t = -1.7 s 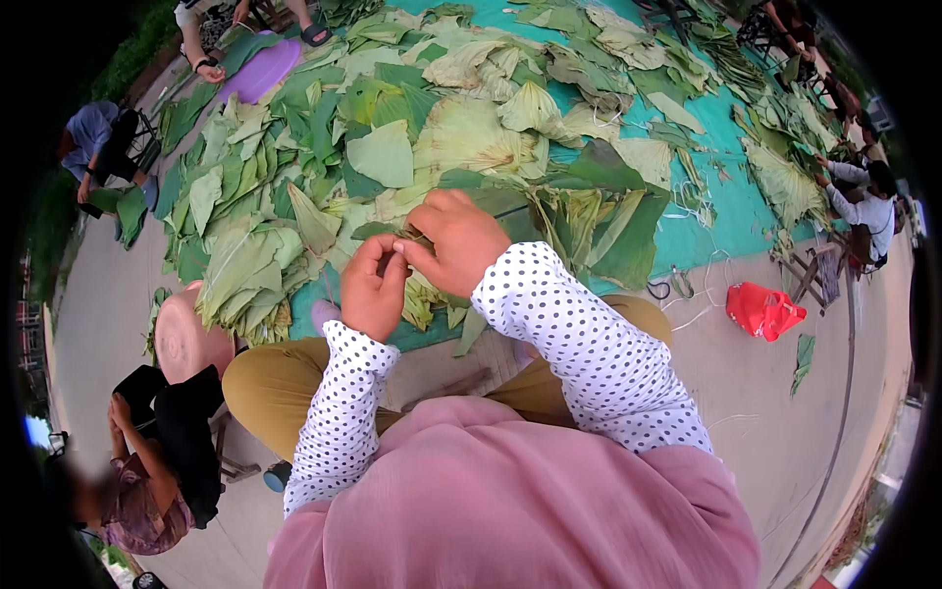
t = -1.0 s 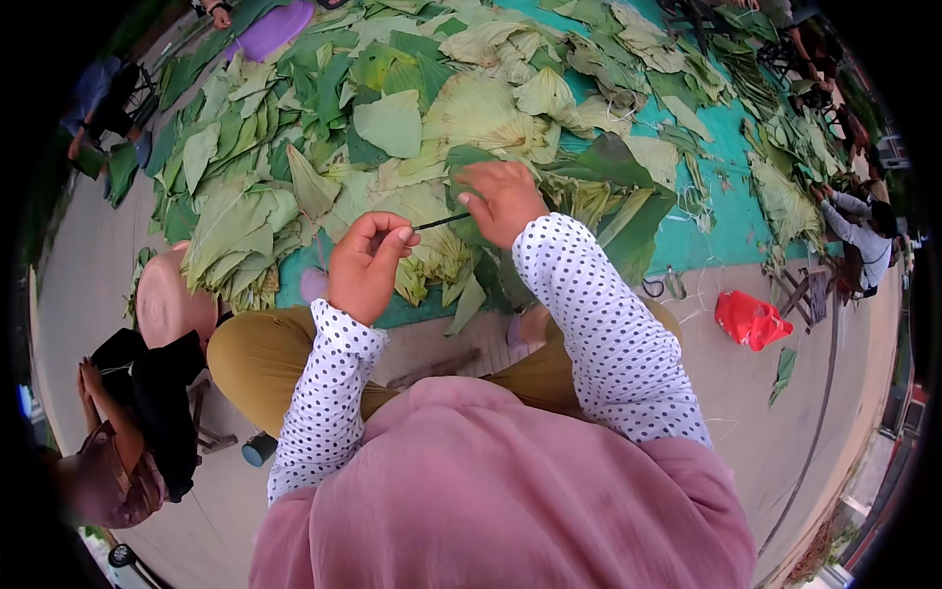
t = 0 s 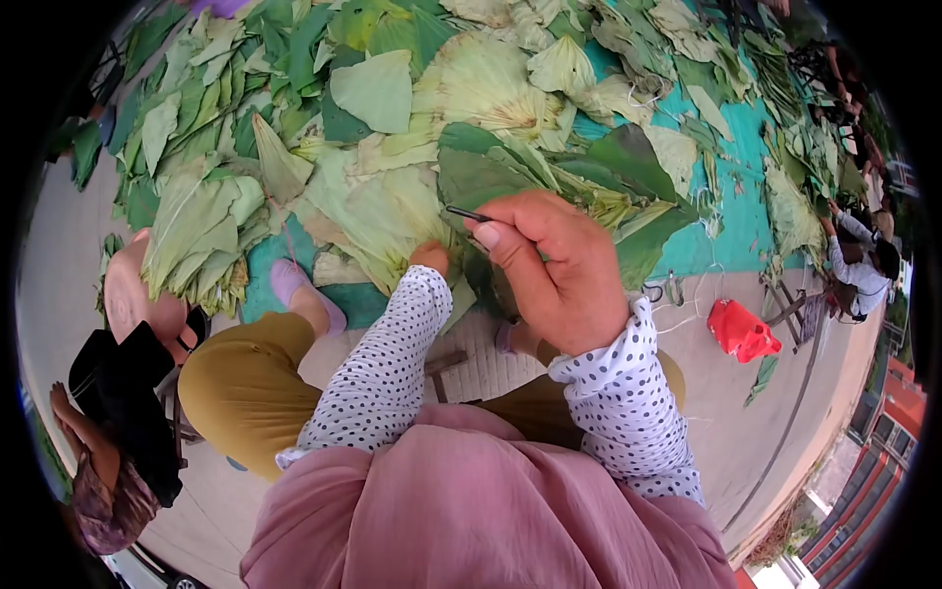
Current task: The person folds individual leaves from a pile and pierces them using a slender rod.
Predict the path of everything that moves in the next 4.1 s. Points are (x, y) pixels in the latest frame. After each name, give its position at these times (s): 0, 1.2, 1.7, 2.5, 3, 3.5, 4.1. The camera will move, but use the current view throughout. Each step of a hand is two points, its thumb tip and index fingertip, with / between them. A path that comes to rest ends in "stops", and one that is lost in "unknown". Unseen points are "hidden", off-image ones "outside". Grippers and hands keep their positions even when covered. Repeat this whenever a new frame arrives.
slender dark rod: (469, 215) (475, 230) (399, 295) (369, 339) (360, 335) (365, 333) (387, 342)
green leaf with pale veined underside: (391, 214) (395, 211) (347, 260) (255, 324) (263, 306) (317, 317) (360, 313)
left hand: (442, 245)/(441, 241) (437, 235)/(434, 224) (351, 281)/(321, 246) (342, 339)/(317, 290) (340, 334)/(336, 306) (353, 350)/(346, 319) (372, 330)/(372, 324)
right hand: (498, 226)/(490, 215) (502, 247)/(499, 231) (421, 302)/(431, 290) (380, 341)/(386, 335) (373, 336)/(378, 332) (369, 339)/(380, 336) (386, 339)/(407, 340)

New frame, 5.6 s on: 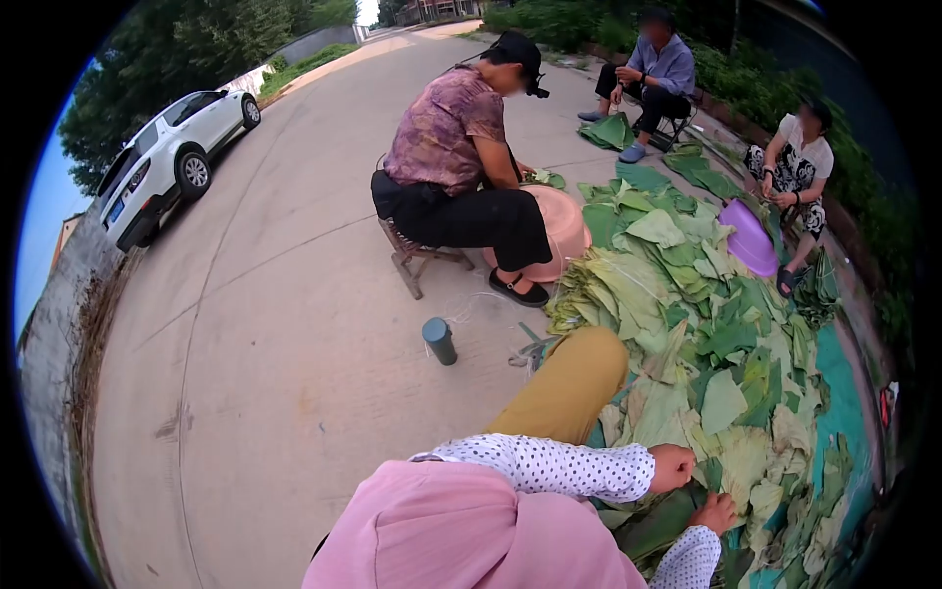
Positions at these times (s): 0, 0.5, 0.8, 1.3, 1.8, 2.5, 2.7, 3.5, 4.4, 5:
slender dark rod: (696, 484) (701, 498) (703, 476) (733, 471) (739, 467) (691, 459) (689, 456) hidden hidden (674, 482)
green leaf with pale veined underside: (670, 514) (669, 520) (651, 533) (651, 533) (651, 533) hidden hidden hidden hidden hidden
green leaf with pale veined underside: hidden hidden (667, 426) (667, 426) (663, 441) (669, 476) (662, 478) (662, 491) (656, 503) (651, 511)
left hand: (684, 478)/(681, 476) (688, 474)/(686, 472) (698, 470)/(695, 468) (629, 451)/(630, 448) (641, 483)/(637, 481) (687, 449)/(692, 443) (684, 453)/(691, 444) (677, 469)/(682, 459) (658, 480)/(668, 472) (669, 484)/(674, 474)
right hand: (705, 510)/(712, 497) (712, 521)/(720, 508) (703, 483)/(701, 480) (735, 481)/(734, 481) (742, 475)/(743, 474) (693, 465)/(694, 468) (688, 463)/(689, 466) (677, 475)/(673, 483) (671, 480)/(669, 484) (671, 486)/(669, 486)

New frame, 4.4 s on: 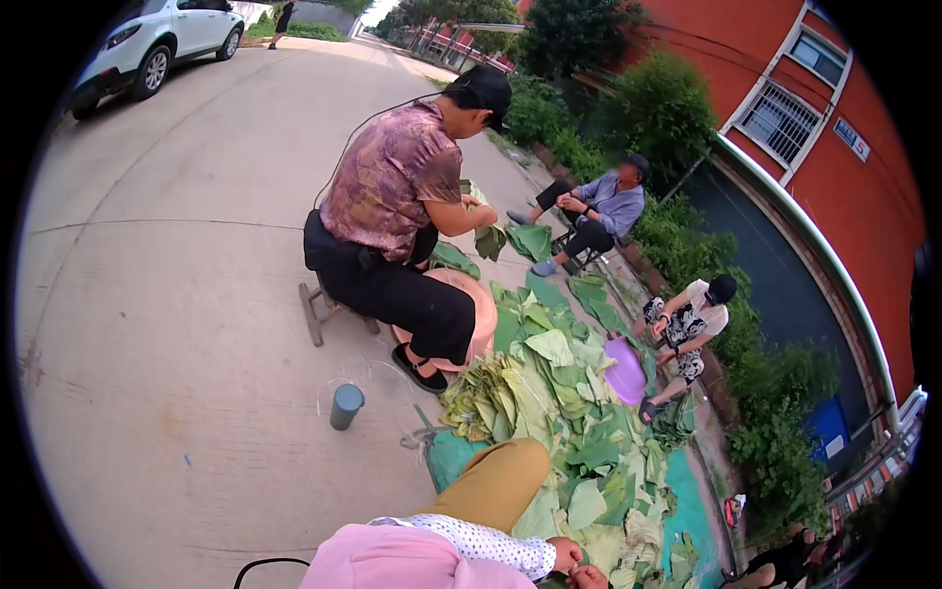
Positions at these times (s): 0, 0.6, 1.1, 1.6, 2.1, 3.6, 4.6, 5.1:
slender dark rod: hidden (582, 567) (581, 565) (579, 562) (584, 570) (612, 569) (614, 562) (615, 558)
green leaf with pale veined underside: (570, 582) (568, 588) (599, 575) (604, 568) (607, 566) (601, 588) hidden hidden
pale green veined leaf: hidden hidden hidden hidden hidden (603, 534) (598, 545) (665, 553)
left hand: (573, 566)/(578, 559) (582, 568)/(583, 561) (582, 562)/(577, 562) (578, 558)/(573, 558) (579, 565)/(576, 564) (518, 547)/(515, 549) (533, 538)/(529, 534) (600, 530)/(598, 531)
right hand: (575, 565)/(570, 568) (580, 569)/(577, 570) (580, 568)/(579, 571) (580, 568)/(583, 561) (585, 574)/(591, 566) (615, 574)/(615, 571) (602, 566)/(608, 562) (617, 562)/(617, 560)

